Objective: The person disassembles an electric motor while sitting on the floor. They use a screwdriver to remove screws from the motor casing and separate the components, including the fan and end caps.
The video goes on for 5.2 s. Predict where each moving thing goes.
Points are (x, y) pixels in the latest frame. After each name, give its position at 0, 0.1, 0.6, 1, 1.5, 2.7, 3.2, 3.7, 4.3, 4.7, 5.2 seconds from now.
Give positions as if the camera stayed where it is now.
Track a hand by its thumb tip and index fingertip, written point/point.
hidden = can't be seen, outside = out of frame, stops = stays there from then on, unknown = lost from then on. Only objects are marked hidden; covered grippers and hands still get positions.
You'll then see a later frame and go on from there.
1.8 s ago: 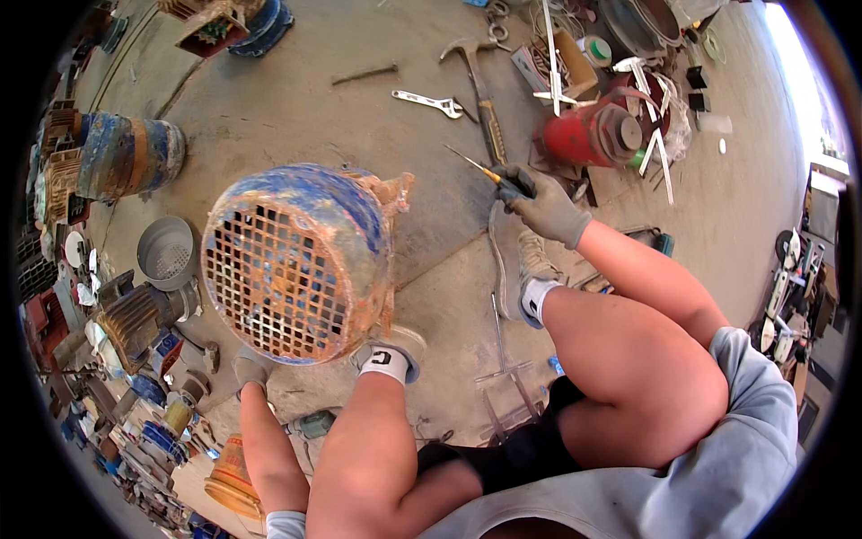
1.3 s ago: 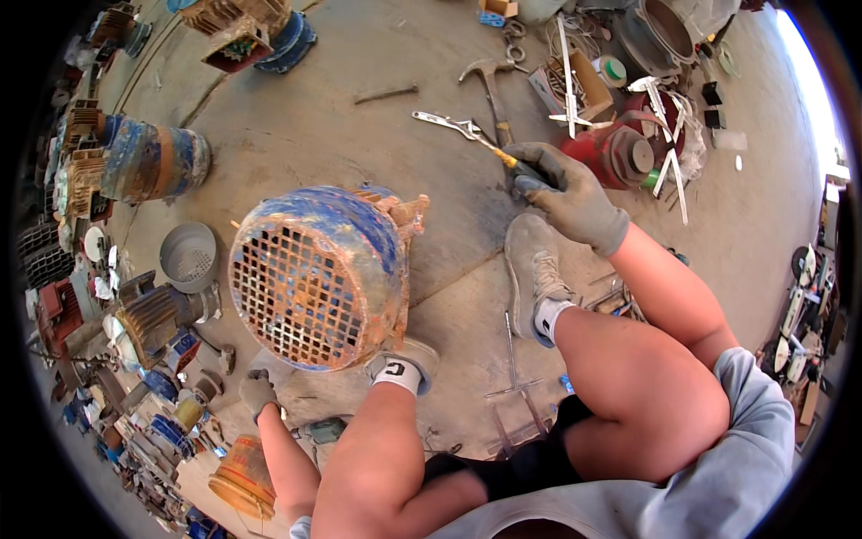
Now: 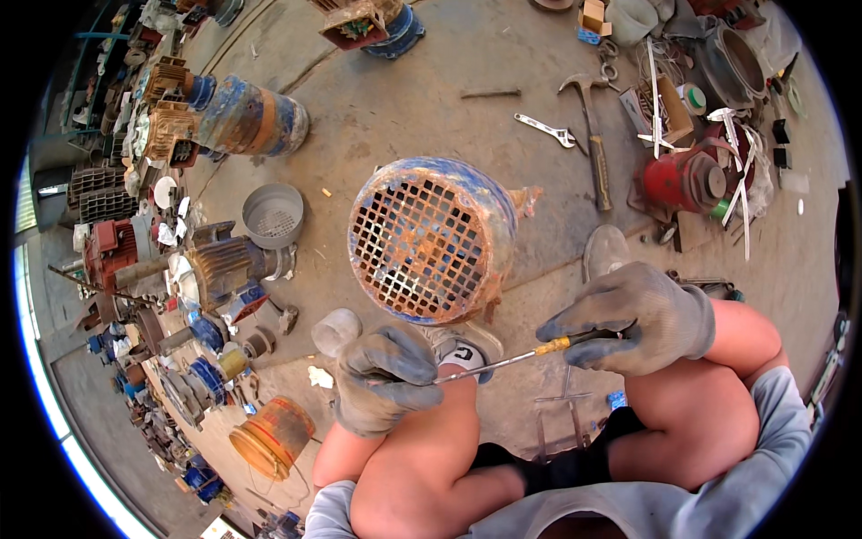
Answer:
screwdriver with green and yellow handle: (552, 346) (546, 352) (538, 368) (548, 370) (556, 372) (555, 301) (581, 148) (571, 138) (567, 128) (555, 134) (608, 115)
rusty blue electric motor with grille fan cover: (435, 241) (435, 241) (435, 241) (435, 241) (435, 241) (435, 241) (407, 250) (417, 250) (429, 239) (429, 240) (438, 240)
small brass screw: hidden hidden hidden hidden hidden (422, 405) (502, 182) (510, 177) (516, 175) (496, 188) hidden
left hand: (446, 378)/(413, 378) (448, 383)/(412, 379) (405, 397)/(407, 382) (392, 415)/(391, 395) (528, 448)/(487, 406) (438, 360)/(405, 332) (288, 292)/(298, 264) (297, 269)/(332, 235) (326, 248)/(353, 237) (290, 248)/(344, 225) (393, 278)/(385, 271)
right hand: (582, 363)/(557, 334) (576, 367)/(549, 339) (569, 381)/(539, 353) (576, 378)/(546, 354) (582, 384)/(558, 357) (624, 245)/(585, 225) (624, 124)/(610, 108) (606, 115)/(592, 100) (602, 89)/(590, 102) (597, 89)/(578, 91) (623, 65)/(611, 72)

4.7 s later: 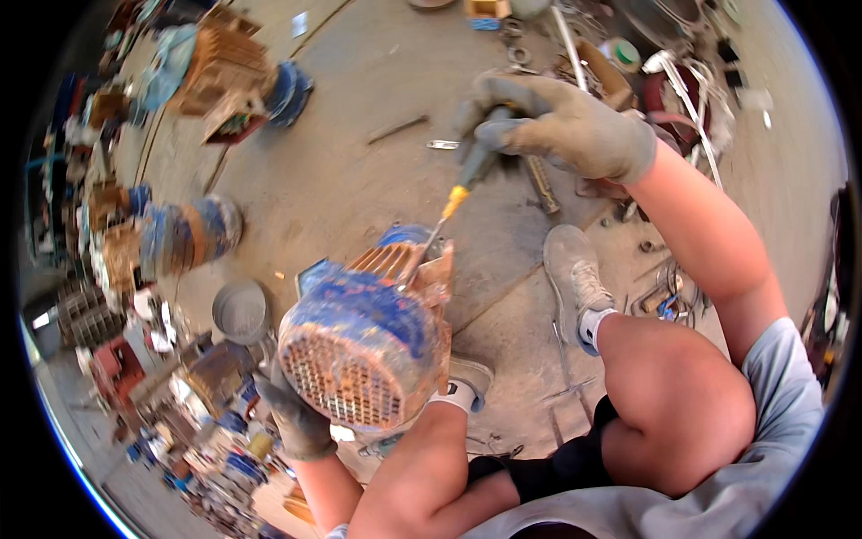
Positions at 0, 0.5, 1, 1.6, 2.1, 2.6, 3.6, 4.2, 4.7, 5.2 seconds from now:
screwdriver with green and yellow handle: (455, 199) (523, 132) (489, 141) (462, 178) (453, 181) (458, 184) outside outside (602, 505) (616, 475)
small brass screw: (403, 288) hidden hidden (407, 270) (406, 274) (407, 275) hidden hidden hidden hidden
small brass screw: hidden hidden hidden hidden hidden hidden hidden outside (582, 475) (600, 420)
left hand: (253, 381)/(294, 330) (365, 340)/(357, 333) (411, 303)/(412, 291) (389, 351)/(386, 341) (372, 357)/(377, 345) (360, 385)/(355, 369) outside outside (278, 291)/(295, 278) (285, 249)/(305, 238)
right hand: (490, 129)/(473, 130) (524, 73)/(516, 78) (480, 68)/(451, 66) (488, 118)/(483, 119) (472, 114)/(495, 136) (480, 109)/(489, 121) outside outside (616, 526)/(592, 500) (625, 501)/(603, 477)

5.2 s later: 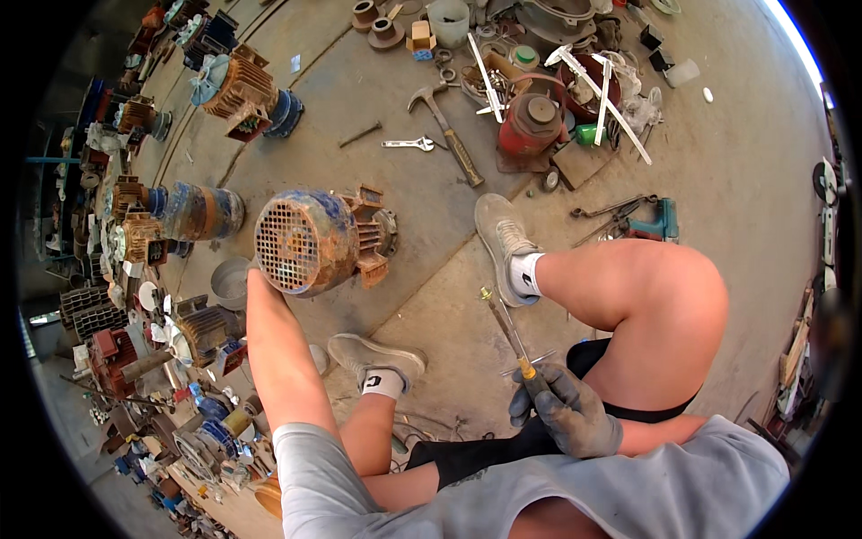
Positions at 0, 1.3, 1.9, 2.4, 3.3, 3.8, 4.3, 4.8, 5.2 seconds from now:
screwdriver with green and yellow handle: (527, 368) (435, 298) (426, 295) (426, 292) (422, 291) (426, 277) (433, 279) (441, 254) (445, 256)
rusty blue electric motor with grille fan cover: (321, 241) (321, 264) (324, 265) (325, 267) (322, 266) (322, 266) (324, 263) (327, 255) (334, 258)
small brass screw: (485, 294) (372, 276) (370, 271) (366, 270) (363, 272) (369, 274) (372, 271) (380, 255) (382, 251)
left hand: (271, 218)/(288, 216) (359, 284)/(278, 299) (346, 291)/(286, 296) (345, 292)/(289, 291) (338, 292)/(283, 302) (343, 292)/(284, 297) (357, 291)/(290, 302) (363, 277)/(303, 298) (423, 246)/(431, 237)
right hand: (544, 399)/(518, 378) (464, 315)/(455, 307) (453, 311)/(448, 307) (454, 307)/(446, 303) (451, 306)/(447, 300) (455, 292)/(448, 270) (468, 281)/(463, 261) (477, 253)/(474, 245) (483, 255)/(474, 264)

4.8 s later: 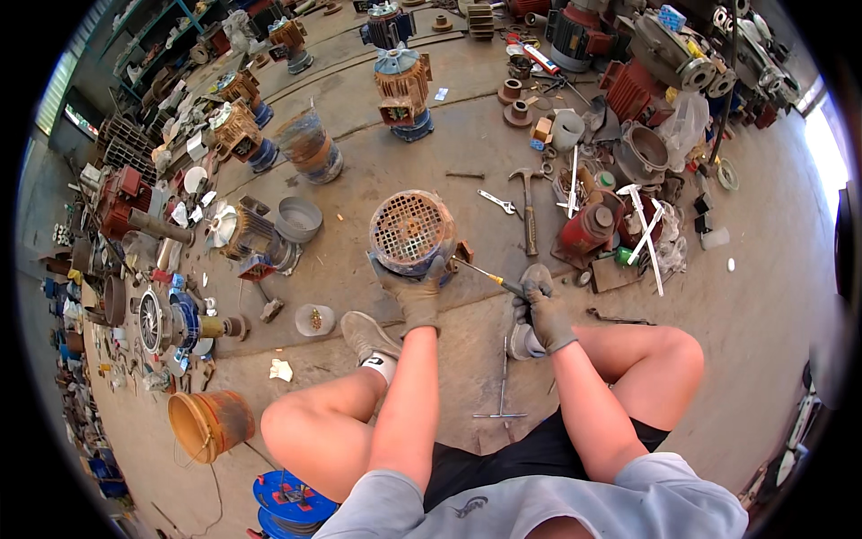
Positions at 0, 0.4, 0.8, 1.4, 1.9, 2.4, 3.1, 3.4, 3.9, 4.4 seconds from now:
screwdriver with green and yellow handle: (497, 279) (498, 283) (501, 285) (499, 282) (501, 283) (506, 286) (570, 244) (644, 244) (620, 239) (613, 246)
rusty blue electric motor with grille fan cover: (415, 236) (419, 241) (419, 241) (419, 241) (419, 241) (424, 238) (418, 257) (432, 260) stops
left hand: (443, 260)/(377, 254) (486, 268)/(493, 266) (488, 277)/(492, 271) (488, 271)/(492, 275) (457, 288)/(462, 292) (365, 247)/(374, 243) (420, 305)/(416, 309) (369, 306)/(368, 309) (310, 322)/(307, 322) (333, 329)/(328, 328)
right hand: (523, 289)/(521, 285) (527, 292)/(516, 297) (528, 288)/(521, 297) (524, 291)/(520, 298) (527, 284)/(516, 300) (537, 281)/(526, 305) (614, 266)/(588, 285) (647, 277)/(625, 271) (629, 274)/(610, 272) (618, 282)/(603, 274)

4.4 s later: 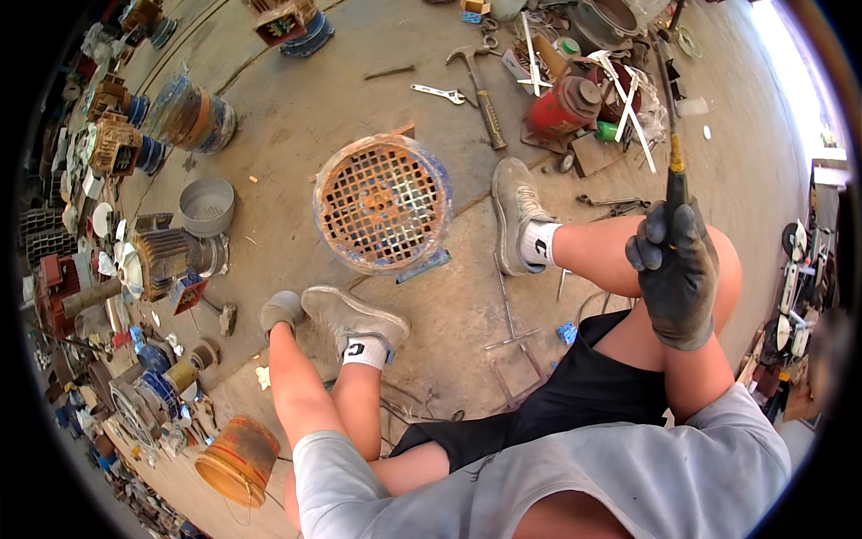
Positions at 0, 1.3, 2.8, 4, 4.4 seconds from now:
screwdriver with green and yellow handle: (676, 156) (616, 482) (552, 420) (491, 332) (456, 311)
small brass screw: hidden (559, 522) (514, 456) (440, 279) (413, 253)
left hand: (299, 305)/(293, 305) outside (508, 447)/(514, 447) (407, 243)/(306, 211) (386, 222)/(317, 196)
right hand: (693, 211)/(662, 194) (645, 485)/(627, 456) (575, 439)/(567, 412) (515, 346)/(493, 349) (469, 328)/(459, 332)

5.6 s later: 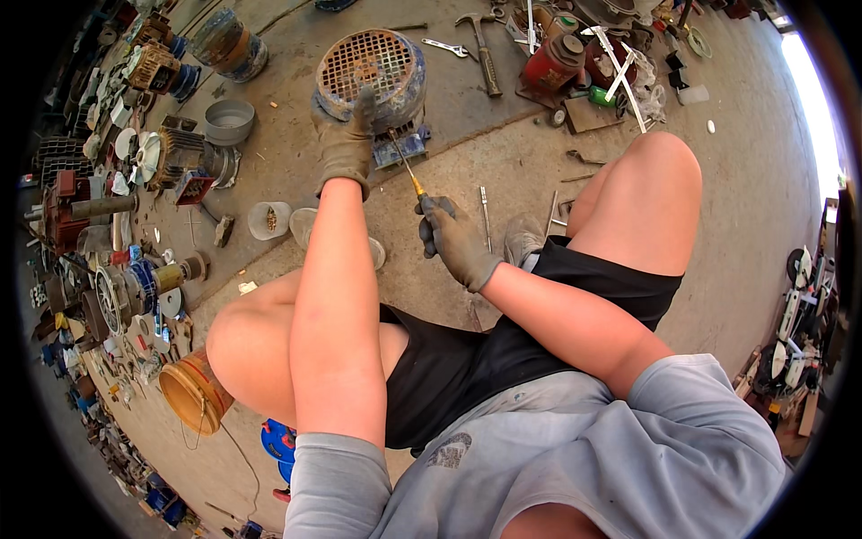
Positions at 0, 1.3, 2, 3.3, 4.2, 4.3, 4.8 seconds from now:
screwdriver with green and yellow handle: (419, 189) (418, 182) (410, 188) (397, 191) (401, 189) stops
left hand: (371, 93)/(314, 94) (372, 94)/(313, 96) (370, 101)/(322, 112) (418, 223)/(424, 225) (420, 231)/(426, 226) (420, 232)/(424, 227) (420, 220)/(425, 219)
right hand: (427, 200)/(418, 212) (428, 195)/(417, 209) (422, 192)/(410, 203) (406, 192)/(395, 201) stops

